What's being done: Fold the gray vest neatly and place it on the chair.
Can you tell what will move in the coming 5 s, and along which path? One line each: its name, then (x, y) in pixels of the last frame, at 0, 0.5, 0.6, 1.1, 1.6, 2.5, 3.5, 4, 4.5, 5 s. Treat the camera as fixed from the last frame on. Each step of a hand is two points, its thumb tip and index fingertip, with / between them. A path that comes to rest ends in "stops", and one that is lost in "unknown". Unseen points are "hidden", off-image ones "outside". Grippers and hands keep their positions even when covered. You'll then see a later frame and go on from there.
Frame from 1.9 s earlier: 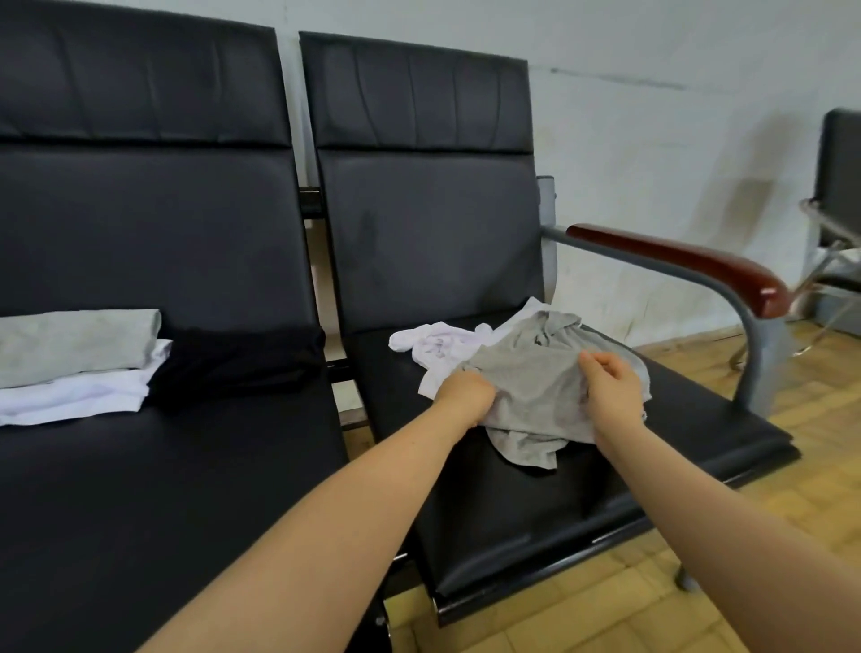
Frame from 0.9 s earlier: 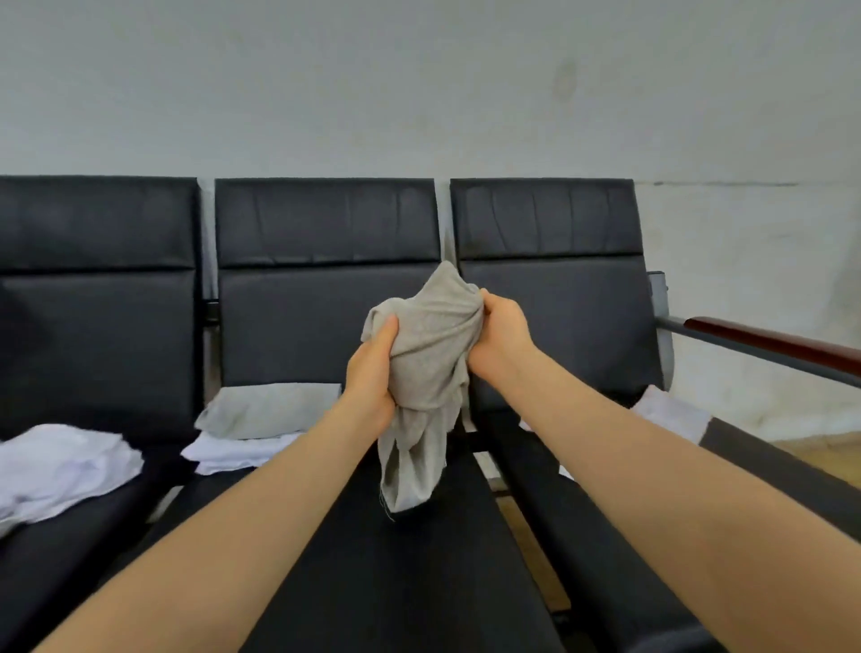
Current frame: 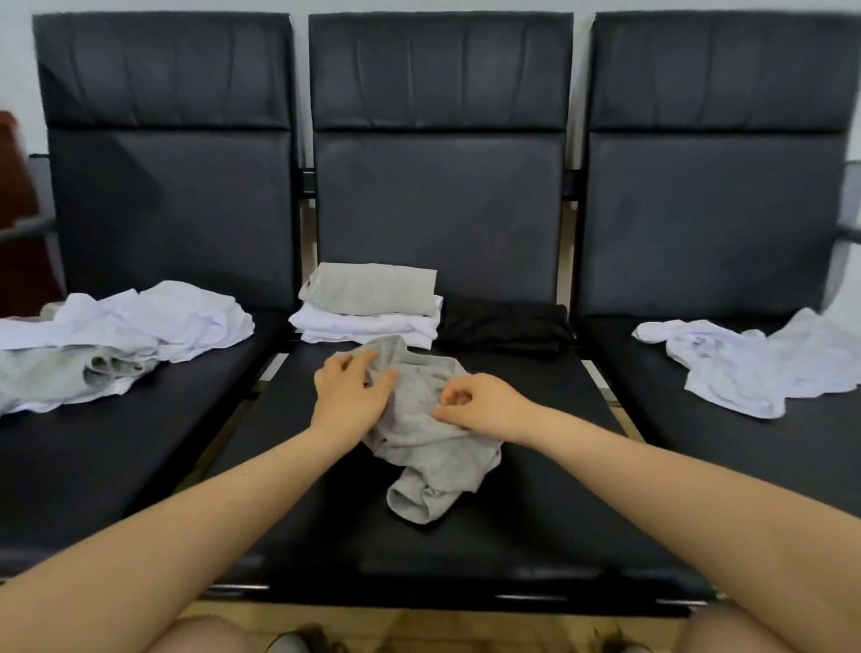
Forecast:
gray vest: (424, 425) (480, 384) (483, 378) (468, 451) (474, 417) (470, 431) (474, 443) (486, 424) (472, 433) (473, 440)
left hand: (390, 369)/(380, 359) (434, 303)/(431, 319) (431, 275)/(431, 293) (404, 382)/(390, 406) (342, 348)/(350, 362) (364, 360)/(373, 385) (397, 415)/(381, 440) (365, 323)/(368, 308) (363, 375)/(375, 359) (384, 416)/(388, 421)
right hand: (430, 412)/(444, 416) (512, 291)/(511, 301) (516, 273)/(513, 284) (428, 424)/(418, 398) (514, 341)/(535, 366) (496, 422)/(491, 416) (523, 415)/(560, 427) (564, 330)/(569, 339) (488, 395)/(529, 418) (487, 373)/(487, 398)

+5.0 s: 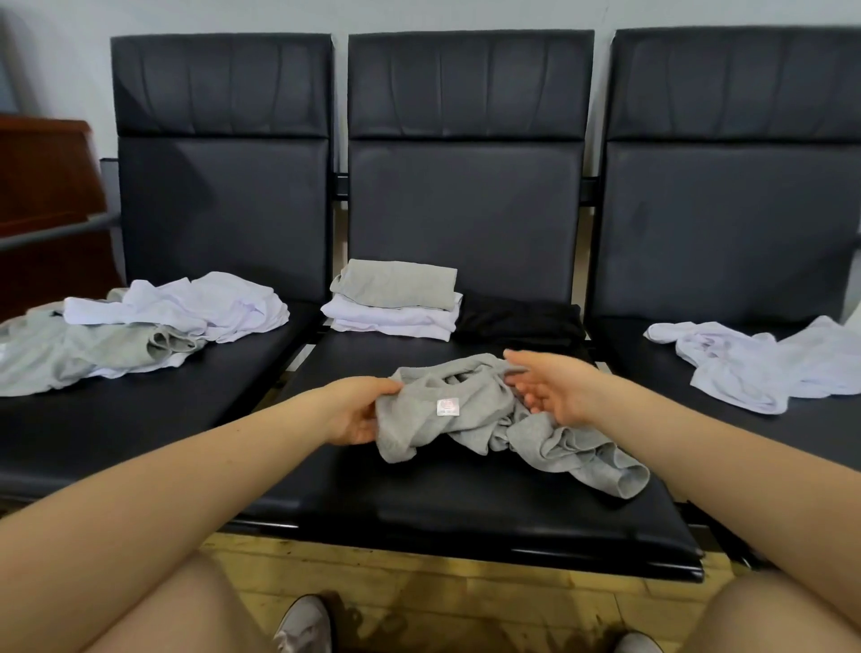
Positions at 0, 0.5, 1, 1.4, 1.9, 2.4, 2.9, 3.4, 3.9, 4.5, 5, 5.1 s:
gray vest: (484, 417) (479, 407) (481, 352) (470, 151) outside (492, 331) (482, 386) (471, 398) (480, 439) (477, 433) stops
left hand: (405, 392)/(408, 398) (398, 338)/(410, 348) (386, 214)/(390, 222) outside unknown
right hand: (499, 357)/(498, 382) (510, 354)/(510, 356) (554, 224)/(541, 214) outside unknown

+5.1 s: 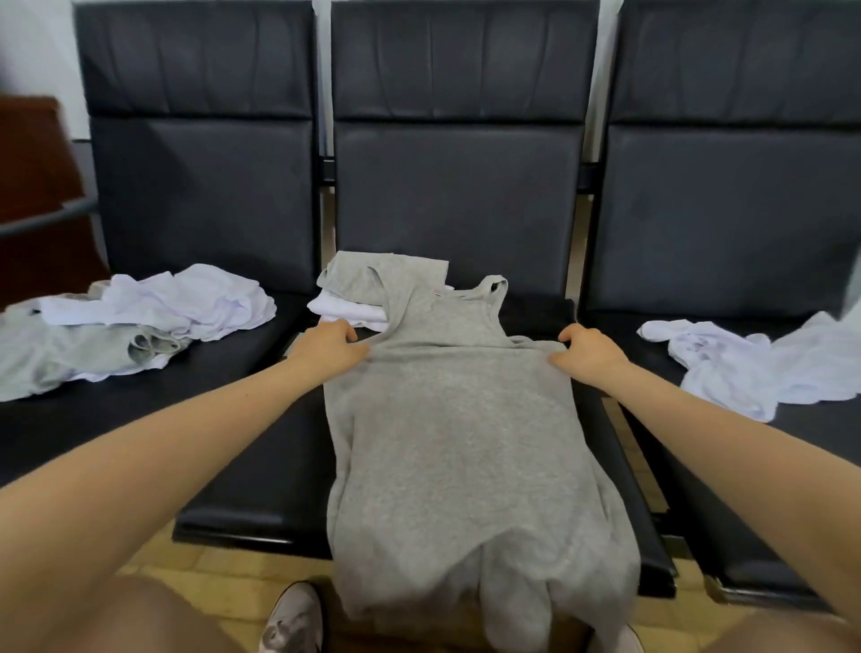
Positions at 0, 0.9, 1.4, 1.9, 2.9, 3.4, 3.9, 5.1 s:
gray vest: (461, 438) (438, 454) (418, 474) (416, 510) (428, 446) (417, 454) (416, 456) (438, 453)
left hand: (365, 344)/(352, 346) (269, 408)/(274, 412) (243, 435)/(249, 436) (203, 463)/(207, 488) (325, 388)/(316, 388) (323, 390)/(319, 381) (305, 378)/(312, 377) (355, 355)/(343, 361)
right hand: (554, 357)/(562, 340) (618, 438)/(621, 458) (575, 502)/(617, 535) (618, 558)/(668, 587) (517, 380)/(522, 389) (491, 349)/(494, 359) (495, 381)/(504, 391) (532, 365)/(545, 375)

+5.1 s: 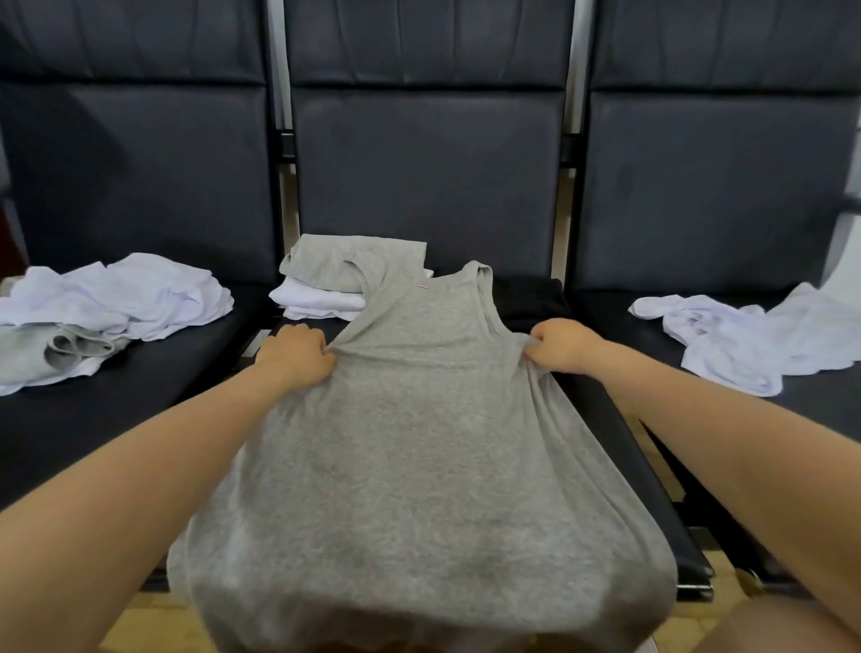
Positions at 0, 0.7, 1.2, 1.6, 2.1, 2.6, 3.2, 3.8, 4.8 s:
gray vest: (428, 451) (431, 449) (428, 417) (430, 390) (425, 431) (428, 486) (432, 470) (430, 488) (420, 420)
left hand: (328, 347)/(314, 354) (304, 348)/(289, 344) (365, 277)/(359, 294) (375, 252)/(365, 261) (350, 237)/(351, 252) (361, 379)/(349, 415) (382, 348)/(366, 327) (350, 359)/(342, 360) (353, 282)/(331, 283)
right hand: (526, 349)/(541, 359) (552, 327)/(563, 332) (498, 282)/(520, 305) (465, 262)/(470, 278) (485, 261)/(491, 270) (489, 388)/(517, 413) (460, 331)/(490, 327) (508, 368)/(527, 384) (464, 281)/(483, 275)

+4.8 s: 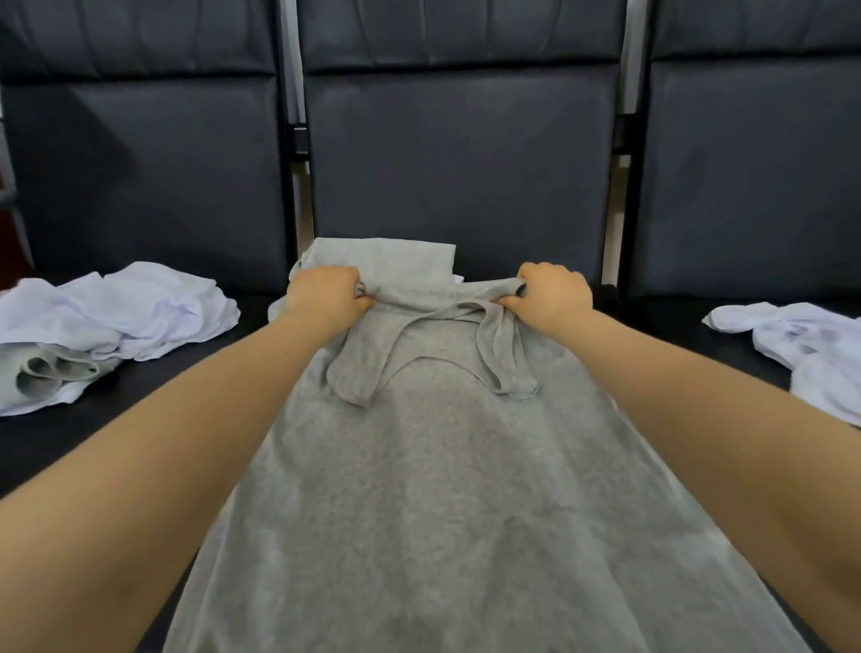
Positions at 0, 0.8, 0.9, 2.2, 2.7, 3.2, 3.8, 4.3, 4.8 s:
gray vest: (451, 458) (462, 525) (462, 525) (459, 528) (458, 560) (458, 627) (457, 473) (447, 453) (451, 464)
left hand: (370, 291)/(346, 293) (558, 627)/(547, 609) outside (423, 617)/(368, 597) (292, 579)/(288, 649) (220, 582)/(198, 597) (289, 354)/(262, 364) (312, 342)/(298, 333) (291, 415)/(281, 445)
right hand: (502, 288)/(525, 281) (554, 527)/(550, 513) (584, 566)/(595, 565) (591, 575)/(690, 601) (635, 552)/(677, 604) (722, 511)/(694, 530) (646, 364)/(663, 387) (596, 373)/(604, 351) (615, 427)/(616, 437)

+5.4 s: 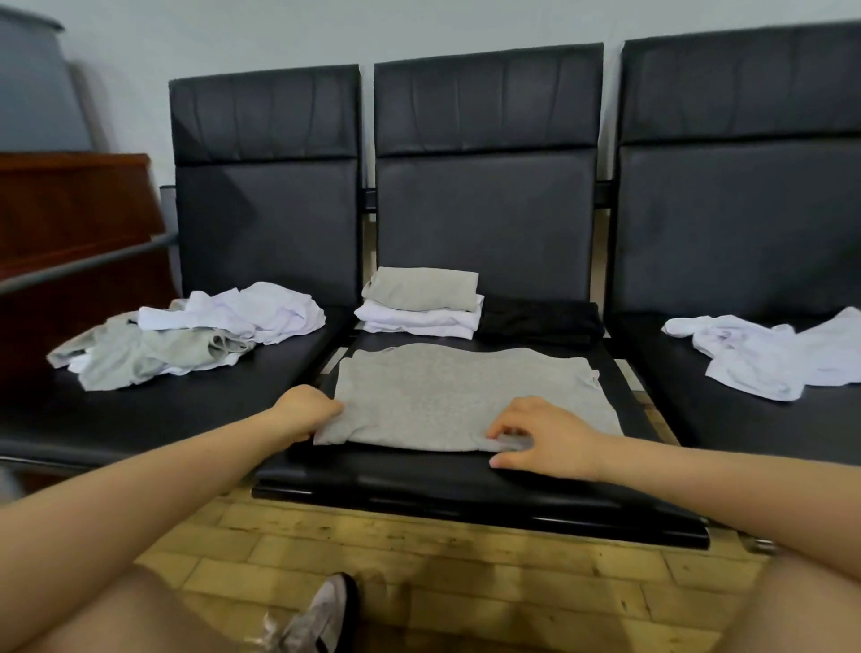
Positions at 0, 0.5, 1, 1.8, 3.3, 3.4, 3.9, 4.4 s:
gray vest: (460, 399) (460, 401) (445, 401) (466, 402) (443, 404) (430, 403) (431, 403) (494, 402)
left hand: (336, 403)/(324, 420) (337, 395)/(335, 415) (316, 381)/(307, 398) (486, 411)/(487, 406) (431, 373)/(432, 379) (425, 366)/(431, 384) (446, 384)/(429, 396) (479, 363)/(484, 379)
right hand: (488, 458)/(487, 438) (494, 446)/(493, 445) (505, 441)/(506, 443) (594, 394)/(608, 396) (507, 329)/(517, 353) (464, 342)/(468, 358) (480, 377)/(502, 395) (523, 367)/(526, 379)

